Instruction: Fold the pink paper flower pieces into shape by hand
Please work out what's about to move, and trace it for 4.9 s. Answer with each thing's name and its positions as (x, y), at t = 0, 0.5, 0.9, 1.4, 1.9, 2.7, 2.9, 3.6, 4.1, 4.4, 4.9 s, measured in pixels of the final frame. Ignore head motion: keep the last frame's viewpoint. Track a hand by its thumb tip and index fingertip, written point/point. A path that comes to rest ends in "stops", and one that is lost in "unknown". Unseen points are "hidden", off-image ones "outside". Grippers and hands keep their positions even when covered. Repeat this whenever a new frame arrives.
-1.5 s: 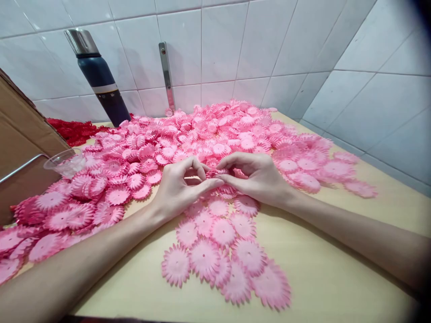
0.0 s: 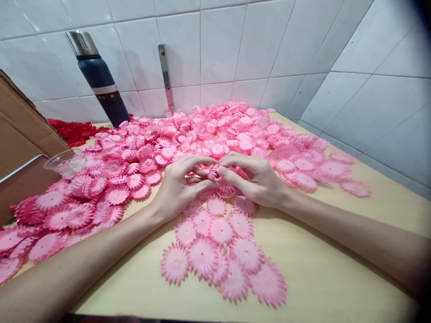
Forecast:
small pink paper flower piece: (213, 172) (214, 174) (216, 168) (213, 167) (216, 173) (207, 166) (208, 167) (214, 168) stops
left hand: (217, 182)/(216, 165) (221, 188)/(220, 167) (217, 178)/(211, 165) (214, 174)/(210, 164) (216, 172)/(211, 162) (211, 176)/(208, 150) (213, 179)/(210, 157) (214, 183)/(216, 159) (216, 181)/(217, 161) (216, 178)/(216, 166) (213, 174)/(210, 162)
right hand: (220, 172)/(217, 178) (222, 172)/(220, 178) (227, 171)/(228, 175) (214, 177)/(221, 176) (229, 176)/(241, 189) (217, 178)/(213, 171) (218, 178)/(210, 176) (222, 172)/(217, 177) (220, 173)/(217, 177) (223, 172)/(220, 175) (223, 173)/(221, 178)

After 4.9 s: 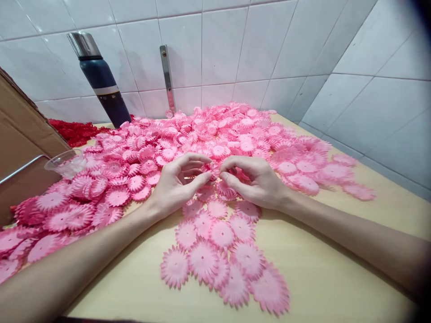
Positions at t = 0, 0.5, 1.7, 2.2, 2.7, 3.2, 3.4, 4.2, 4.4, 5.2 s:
left hand: (214, 177)/(211, 164) (216, 180)/(213, 167) (219, 189)/(215, 176) (212, 178)/(206, 169) (212, 179)/(217, 175) (213, 176)/(217, 176) (216, 177)/(218, 177) (214, 176)/(218, 180) (210, 173)/(213, 177) (212, 172)/(214, 174)
right hand: (224, 176)/(222, 181) (220, 173)/(218, 178) (220, 177)/(221, 182) (226, 165)/(231, 176) (220, 178)/(227, 173) (220, 181)/(224, 171) (218, 185)/(221, 171) (220, 181)/(224, 168) (221, 176)/(229, 169) (217, 174)/(223, 171)

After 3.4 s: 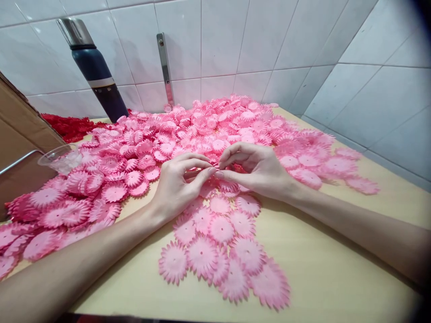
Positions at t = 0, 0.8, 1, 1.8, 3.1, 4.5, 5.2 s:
small pink paper flower piece: (216, 167) (216, 169) (215, 168) (213, 166) (202, 160) (218, 166) (223, 163)
left hand: (216, 171)/(218, 172) (214, 171)/(218, 175) (210, 167)/(213, 172) (212, 166)/(214, 169) (204, 157)/(192, 155) (217, 168)/(213, 164) (210, 166)/(214, 161)
right hand: (218, 180)/(222, 165) (220, 176)/(225, 162) (221, 171)/(230, 163) (217, 169)/(223, 166) (242, 151)/(252, 160) (213, 177)/(221, 170) (241, 150)/(247, 161)

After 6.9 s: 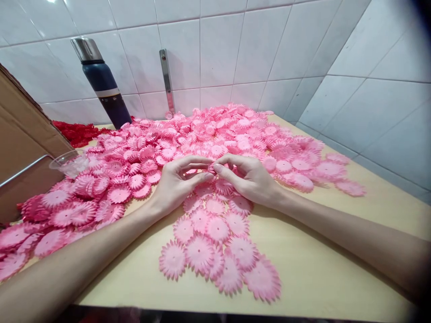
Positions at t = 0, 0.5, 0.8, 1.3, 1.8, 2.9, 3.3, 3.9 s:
left hand: (215, 178)/(213, 164) (213, 176)/(212, 164) (214, 176)/(212, 164) (213, 176)/(210, 165) (213, 175)/(206, 166) (164, 148)/(165, 131) (158, 140)/(154, 133) (171, 138)/(171, 132)

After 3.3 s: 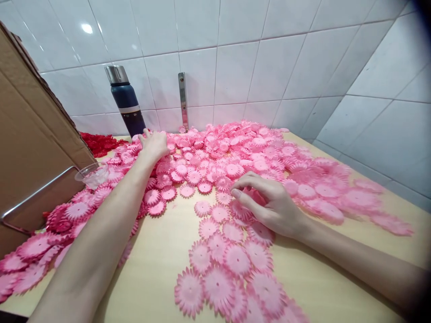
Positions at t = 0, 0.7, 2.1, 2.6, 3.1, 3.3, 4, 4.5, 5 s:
pale pink paper flower piece: hidden hidden (197, 174) (197, 177) (209, 194) (209, 195) (209, 195) (209, 195) hidden
small stack of pink paper petals: hidden hidden hidden hidden (212, 170) (234, 176) (199, 168) (218, 173) (237, 177)
left hand: (174, 153)/(170, 145) (188, 153)/(187, 147) (199, 174)/(200, 170) (199, 188)/(204, 183) (206, 188)/(216, 174) (242, 199)/(242, 183) (209, 180)/(207, 179) (189, 201)/(191, 195) (236, 187)/(241, 175)
right hand: (236, 193)/(233, 196) (238, 194)/(234, 196) (238, 194)/(234, 196) (237, 195)/(233, 198) (236, 195)/(233, 185) (240, 192)/(238, 187) (239, 198)/(237, 197) (240, 197)/(237, 199) (238, 192)/(234, 191)

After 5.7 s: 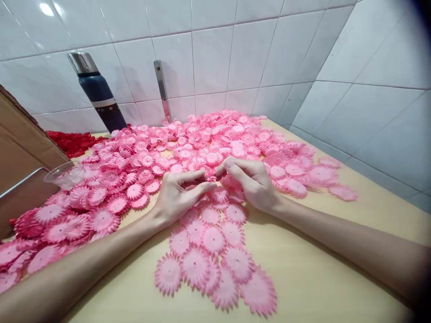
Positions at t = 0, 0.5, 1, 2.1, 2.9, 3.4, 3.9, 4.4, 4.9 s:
left hand: (216, 187)/(214, 186) (212, 185)/(209, 187) (213, 191)/(212, 174) (213, 191)/(215, 181) stops
right hand: (224, 163)/(216, 181) (220, 169)/(217, 179) (215, 179)/(213, 180) (215, 176)/(213, 179) (215, 179)/(214, 179) stops

